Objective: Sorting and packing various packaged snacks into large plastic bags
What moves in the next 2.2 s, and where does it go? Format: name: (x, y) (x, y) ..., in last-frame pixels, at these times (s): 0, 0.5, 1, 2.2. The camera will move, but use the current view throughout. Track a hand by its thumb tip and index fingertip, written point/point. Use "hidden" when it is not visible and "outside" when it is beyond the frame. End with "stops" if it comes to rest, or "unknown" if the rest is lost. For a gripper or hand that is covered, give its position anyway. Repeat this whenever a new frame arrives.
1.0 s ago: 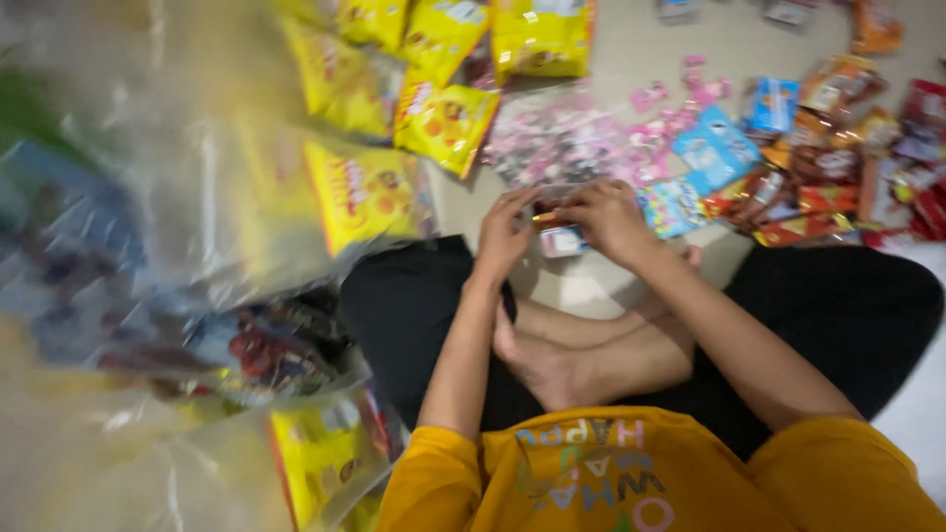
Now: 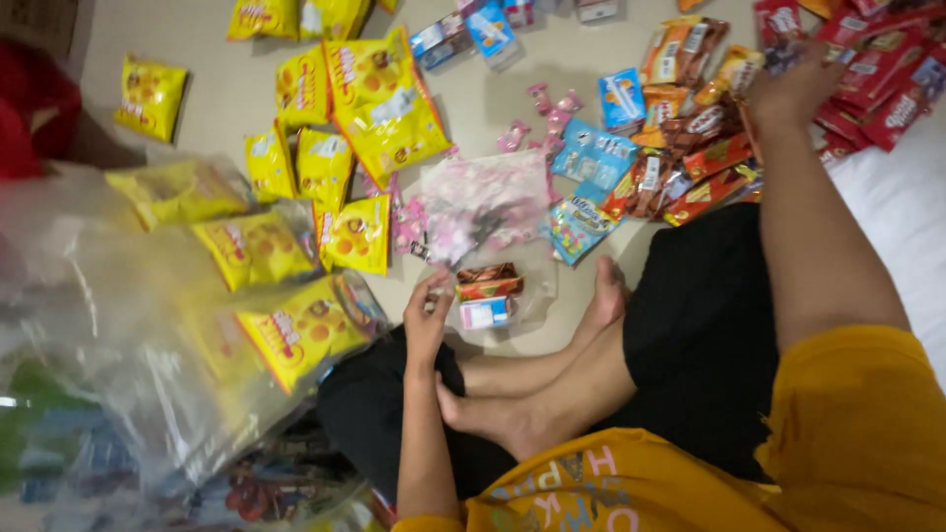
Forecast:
right hand: (762, 73)/(800, 48) (817, 51)/(815, 36) (743, 74)/(745, 66) (512, 288)/(497, 282)

